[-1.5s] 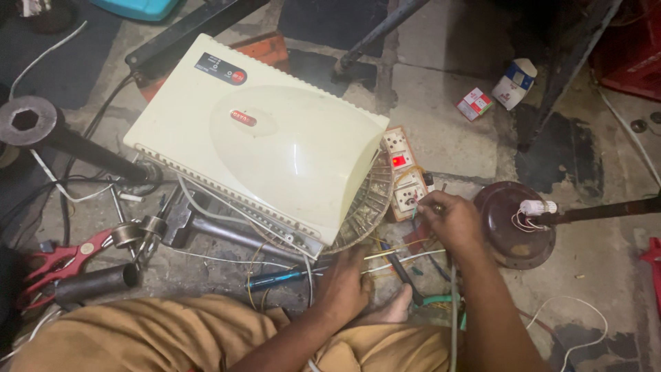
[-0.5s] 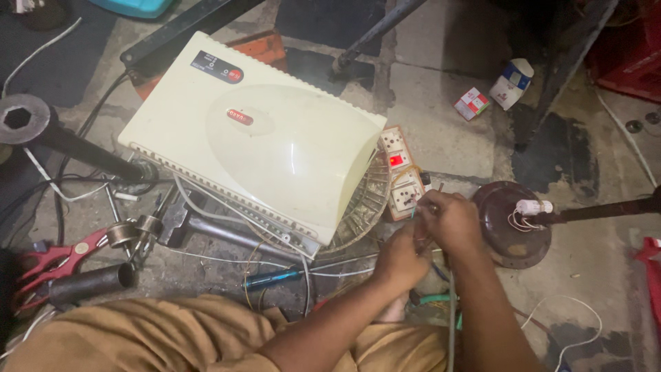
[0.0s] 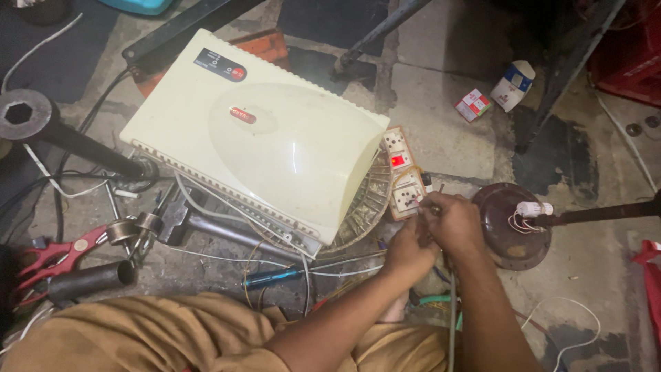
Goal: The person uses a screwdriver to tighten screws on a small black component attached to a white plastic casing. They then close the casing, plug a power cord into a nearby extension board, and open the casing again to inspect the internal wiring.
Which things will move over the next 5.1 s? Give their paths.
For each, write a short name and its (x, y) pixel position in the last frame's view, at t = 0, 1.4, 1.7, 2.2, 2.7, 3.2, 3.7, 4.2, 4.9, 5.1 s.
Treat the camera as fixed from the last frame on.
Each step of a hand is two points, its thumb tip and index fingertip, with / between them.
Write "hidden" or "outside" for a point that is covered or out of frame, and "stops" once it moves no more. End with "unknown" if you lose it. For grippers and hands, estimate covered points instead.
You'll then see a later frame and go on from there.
cream plastic casing cover: (257, 133) (257, 133) (257, 133) (257, 133) (257, 133) (257, 133) (257, 133) (257, 133) (257, 133) (279, 133)
grey power cord: (453, 305) (445, 302) (445, 303) (443, 309) (450, 298) (450, 298) (451, 297) (448, 292) (445, 297) (448, 307)
left hand: (436, 240)/(428, 218) (427, 244)/(422, 213) (428, 245)/(426, 217) (424, 249)/(420, 218) (388, 270)/(387, 243) (369, 305)/(373, 275) (365, 311)/(369, 281) (360, 315)/(366, 282) (311, 212)/(306, 171) (309, 185)/(289, 118)
right hand: (423, 211)/(424, 202) (409, 203)/(411, 195) (412, 208)/(408, 200) (413, 209)/(409, 202) (418, 202)/(430, 199) (411, 203)/(426, 206) (414, 204)/(420, 203) (412, 208)/(420, 204) (408, 198)/(416, 193) (413, 198)/(419, 190)

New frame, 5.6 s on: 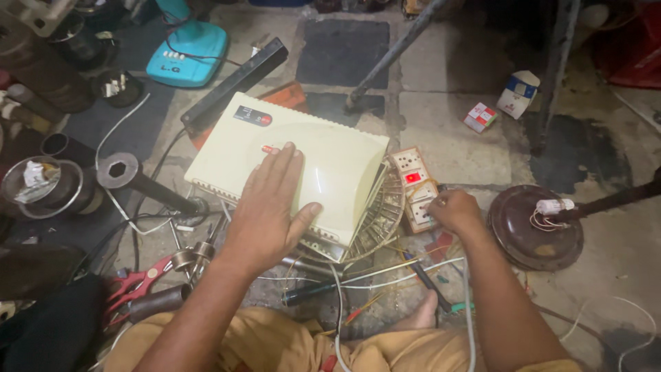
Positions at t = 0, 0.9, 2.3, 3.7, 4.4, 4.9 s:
cream plastic casing cover: (290, 165) (291, 168) (268, 105) (165, 57) stops
yellow-handled tester screwdriver: hidden hidden hidden (315, 115) (307, 133) (310, 129)
grey power cord: (469, 310) (473, 327) (438, 234) stops
left hand: (317, 206)/(295, 152) (311, 205)/(289, 153) (191, 181)/(167, 144) (153, 152)/(178, 136) (158, 154)/(182, 139) (159, 154)/(181, 139)
right hand: (425, 208)/(434, 204) (424, 212)/(430, 202) (287, 20)/(328, 1) (313, 122)/(318, 110) (317, 137)/(321, 131) (317, 133)/(319, 120)

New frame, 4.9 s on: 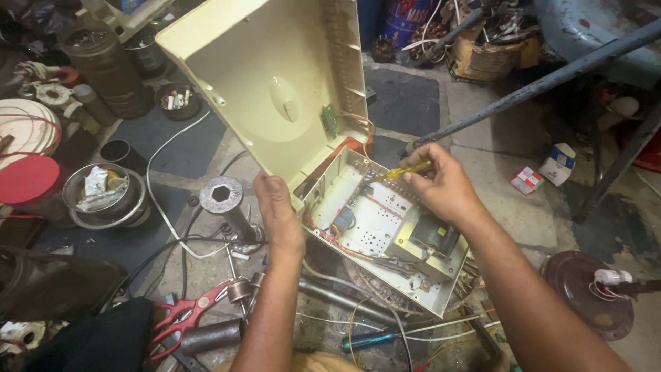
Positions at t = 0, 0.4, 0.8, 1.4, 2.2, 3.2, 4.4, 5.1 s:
yellow-handled tester screwdriver: (400, 172) (397, 171) (396, 170) (422, 171) (423, 193) (420, 198) (389, 161) (388, 160)
right hand: (406, 176)/(410, 164) (404, 177)/(406, 161) (402, 175)/(404, 160) (435, 166)/(442, 151) (461, 155)/(445, 166) (455, 160)/(441, 171) (415, 133)/(407, 144) (416, 133)/(409, 142)

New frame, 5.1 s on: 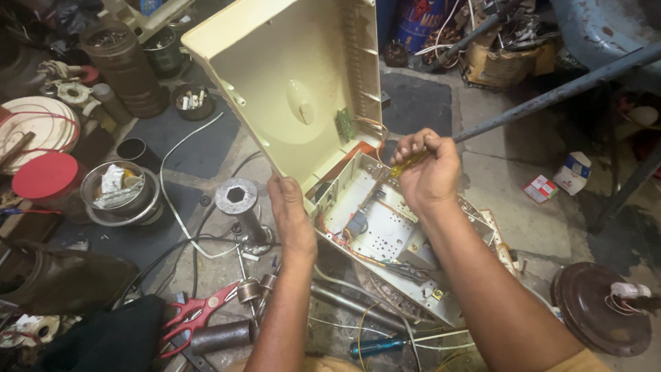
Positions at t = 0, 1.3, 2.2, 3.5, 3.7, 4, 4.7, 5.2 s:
yellow-handled tester screwdriver: (402, 165) (399, 170) (403, 171) (429, 168) (419, 176) (409, 179) (398, 183) (398, 184)
right hand: (430, 138)/(423, 148) (429, 142)/(422, 155) (434, 141)/(426, 155) (460, 142)/(459, 137) (448, 147)/(443, 135) (429, 146)/(426, 144) (419, 159)/(411, 162) (425, 162)/(414, 159)

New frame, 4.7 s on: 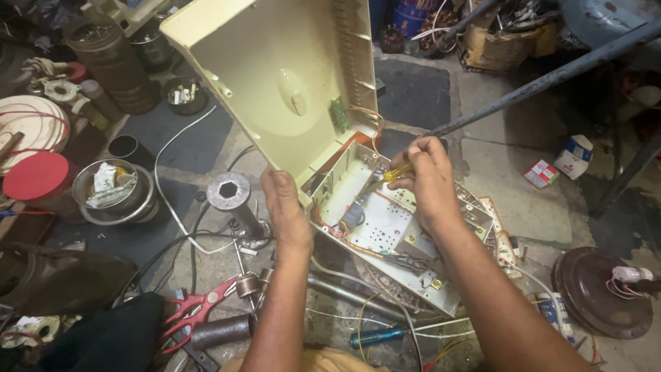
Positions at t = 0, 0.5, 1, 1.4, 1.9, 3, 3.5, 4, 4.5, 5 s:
right hand: (415, 149)/(408, 151) (422, 151)/(411, 148) (403, 161)/(409, 149) (399, 162)/(403, 146) (399, 175)/(406, 152) (399, 177)/(407, 152) (398, 176)/(407, 152) (397, 175)/(406, 153) (397, 174)/(405, 151) (406, 173)/(413, 149)

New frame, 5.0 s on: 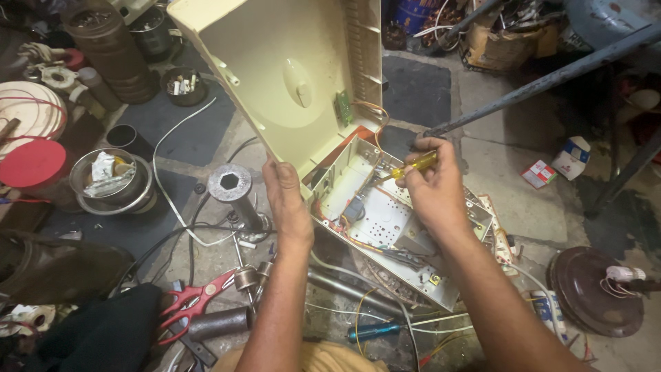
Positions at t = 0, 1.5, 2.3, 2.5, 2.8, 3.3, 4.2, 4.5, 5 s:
cream plastic casing cover: (283, 75) (285, 75) (267, 79) (270, 88) (279, 87) (281, 78) (288, 81) stops
yellow-handled tester screwdriver: (403, 170) (400, 178) (517, 205) (600, 253) hidden hidden hidden hidden hidden
left hand: (281, 167)/(286, 149) (284, 168)/(281, 146) (275, 169)/(271, 154) (272, 172)/(279, 152) (276, 177)/(281, 150) (285, 174)/(283, 155) (284, 171)/(286, 151) stops
right hand: (409, 168)/(417, 144) (404, 177)/(415, 150) (524, 200)/(541, 169) (578, 246)/(579, 229) (560, 282)/(569, 277) (499, 242)/(500, 226) (384, 186)/(392, 177) stops

